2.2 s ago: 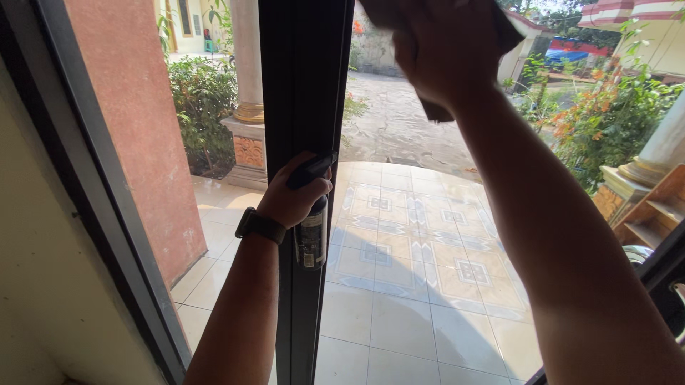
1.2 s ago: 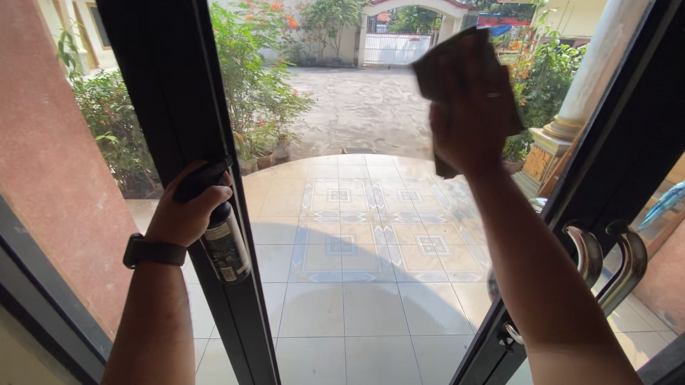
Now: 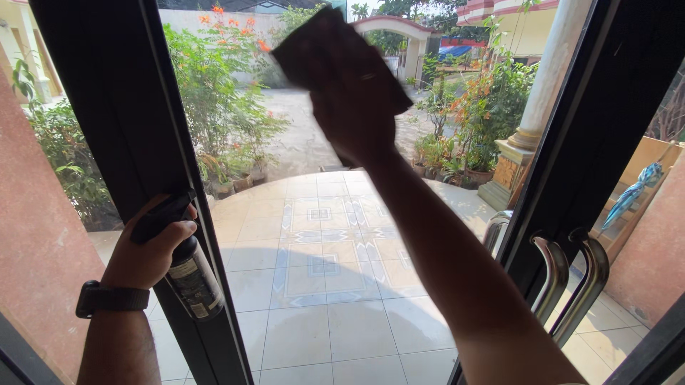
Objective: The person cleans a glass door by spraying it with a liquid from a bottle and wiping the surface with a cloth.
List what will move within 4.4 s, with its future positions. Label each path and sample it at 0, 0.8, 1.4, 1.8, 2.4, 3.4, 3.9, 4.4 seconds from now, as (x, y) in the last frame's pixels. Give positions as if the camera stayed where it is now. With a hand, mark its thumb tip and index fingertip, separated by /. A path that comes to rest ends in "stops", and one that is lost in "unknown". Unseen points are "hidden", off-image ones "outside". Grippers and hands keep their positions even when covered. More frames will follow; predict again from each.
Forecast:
black spray bottle: (186, 265) (202, 265) (195, 287) (198, 293) (210, 199) outside outside (423, 15)
dark folded cloth: (337, 70) (431, 268) (315, 136) (280, 275) (395, 137) (358, 95) (367, 92) (385, 165)
left hand: (189, 224)/(192, 215) (202, 232)/(202, 223) (203, 258)/(205, 248) (208, 262)/(210, 250) (219, 152)/(218, 145) outside outside outside
right hand: (318, 91)/(307, 49) (412, 275)/(428, 251) (288, 152)/(295, 117) (272, 280)/(248, 272) (363, 161)/(357, 131) (328, 112)/(332, 68) (333, 110)/(338, 66) (326, 170)/(345, 133)

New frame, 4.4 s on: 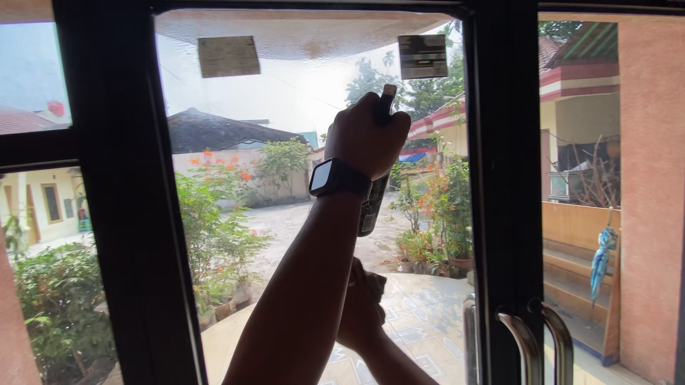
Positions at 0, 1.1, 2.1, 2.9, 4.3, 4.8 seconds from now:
black spray bottle: (376, 187) (369, 181) (222, 214) (194, 245) (216, 193) (224, 187)
dark folded cloth: (371, 289) (450, 152) (438, 104) (250, 96) (482, 64) (442, 29)
left hand: (402, 114)/(386, 123) (390, 115)/(377, 119) (235, 163)/(233, 167) (203, 193)/(201, 205) (216, 138)/(218, 145) (228, 129)/(232, 141)
right hand: (318, 300)/(332, 264) (448, 144)/(473, 122) (420, 100)/(440, 70) (222, 98)/(227, 61) (465, 62)/(489, 31) (425, 16)/outside

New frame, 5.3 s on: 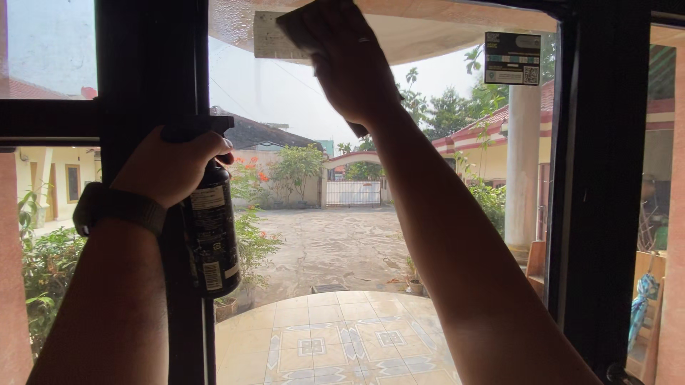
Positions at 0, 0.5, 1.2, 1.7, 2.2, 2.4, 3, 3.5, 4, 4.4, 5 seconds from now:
black spray bottle: (209, 212) (203, 216) (209, 220) (215, 228) (226, 235) (220, 242) (209, 268) (204, 273) (210, 277) (208, 277) (207, 267)
dark folded cloth: (324, 41) (527, 46) (531, 118) (343, 50) (277, 67) (278, 120) (277, 87) (273, 142) (285, 297) (369, 96) (396, 201)
left hand: (221, 148)/(226, 154) (216, 151)/(221, 161) (217, 159)/(219, 165) (223, 166)/(229, 174) (235, 174)/(238, 183) (231, 182)/(234, 193) (224, 206)/(225, 217) (222, 214)/(224, 222) (229, 218)/(230, 228) (227, 217)/(226, 230) (221, 204)/(226, 213)
right hand: (319, 54)/(313, 5) (506, 44)/(526, 2) (498, 120)/(527, 87) (302, 43)/(309, 1) (240, 81)/(229, 35) (246, 148)/(226, 105) (253, 111)/(232, 69) (241, 163)/(225, 124) (283, 310)/(252, 295) (329, 116)/(325, 70) (376, 223)/(365, 188)

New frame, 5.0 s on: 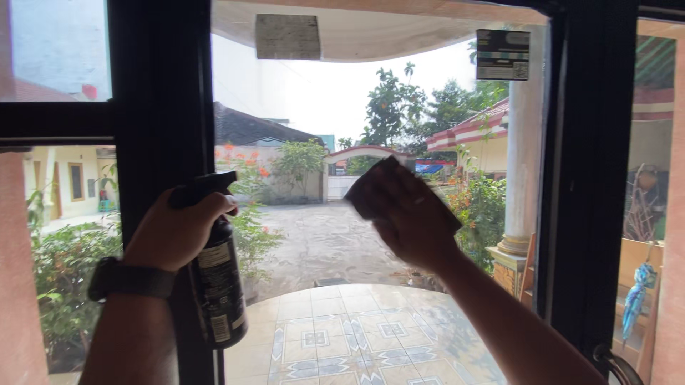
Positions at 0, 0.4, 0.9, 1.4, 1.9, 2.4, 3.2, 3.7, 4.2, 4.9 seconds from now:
black spray bottle: (214, 263) (215, 256) (216, 258) (201, 268) (211, 278) (210, 277) (199, 288) (214, 288) (210, 295) (204, 293)
dark folded cloth: (398, 198) (550, 77) (364, 72) (531, 38) (550, 113) (339, 134) (534, 164) (289, 144) (277, 115) (261, 75)
left hand: (227, 203)/(231, 211) (223, 193)/(230, 201) (228, 193)/(236, 205) (212, 200)/(220, 206) (221, 210)/(229, 214) (220, 213)/(227, 216) (213, 225)/(223, 226) (228, 227)/(238, 231) (231, 232)/(241, 237) (228, 233)/(234, 237)
right hand: (378, 220)/(368, 186) (526, 69)/(556, 34) (350, 83)/(345, 36) (506, 40)/outside (525, 109)/(552, 72) (316, 149)/(325, 104) (509, 159)/(543, 132) (274, 172)/(260, 132) unknown

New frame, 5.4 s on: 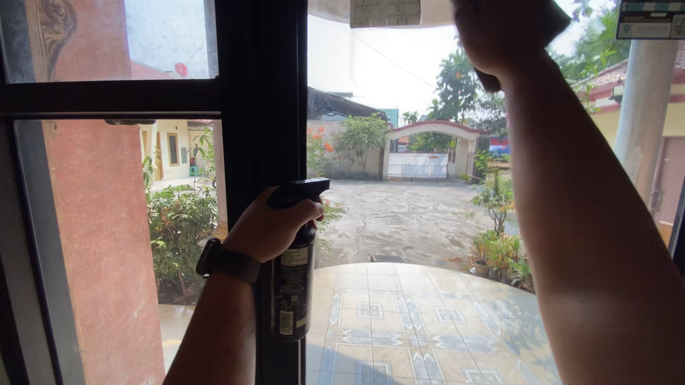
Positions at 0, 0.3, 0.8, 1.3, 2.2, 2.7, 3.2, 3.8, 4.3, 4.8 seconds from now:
black spray bottle: (294, 263) (307, 265) (315, 269) (311, 270) (297, 275) (296, 281) (296, 284) (300, 306) (307, 317) (326, 318)
dark folded cloth: (514, 21) (665, 50) (637, 157) outside (363, 98) (371, 107) (513, 92) (652, 119) (356, 194) (578, 170)
left hand: (319, 209)/(322, 216) (323, 214)/(320, 221) (324, 216)/(325, 220) (319, 214)/(317, 220) (316, 218)/(316, 225) (318, 223)/(316, 231) (314, 226)/(311, 233) (313, 245)/(312, 249) (326, 251)/(321, 257) (342, 257)/(336, 257)
right hand: outside/(491, 4) (666, 31)/(679, 11) (595, 174)/(614, 126) (672, 38)/outside (333, 116)/(322, 76) (338, 110)/(338, 75) (471, 83)/(490, 39) (609, 103)/(663, 64) (334, 211)/(341, 162) (530, 176)/(558, 128)

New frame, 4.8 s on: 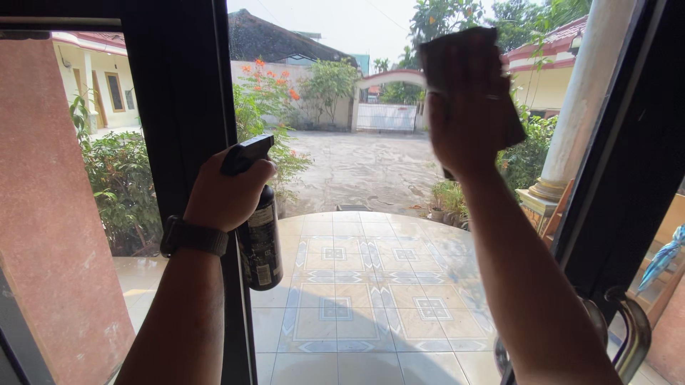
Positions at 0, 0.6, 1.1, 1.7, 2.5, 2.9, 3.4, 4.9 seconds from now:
black spray bottle: (258, 219) (216, 251) (188, 268) (294, 213) (289, 209) (272, 218) (251, 230) (225, 236)
dark folded cloth: (469, 88) (433, 135) (248, 187) (501, 210) (491, 220) (493, 224) (537, 150) (481, 104)
left hand: (268, 167)/(266, 170) (221, 199)/(223, 200) (196, 216)/(197, 215) (311, 158)/(307, 152) (301, 159)/(294, 153) (287, 171)/(283, 166) (266, 182)/(266, 171) (229, 184)/(232, 185)
right hand: (434, 95)/(454, 49) (400, 139)/(428, 103) (235, 208)/(219, 174) (466, 210)/(496, 181) (460, 224)/(488, 199) (461, 225)/(489, 199) (514, 148)/(553, 115) (455, 106)/(469, 65)

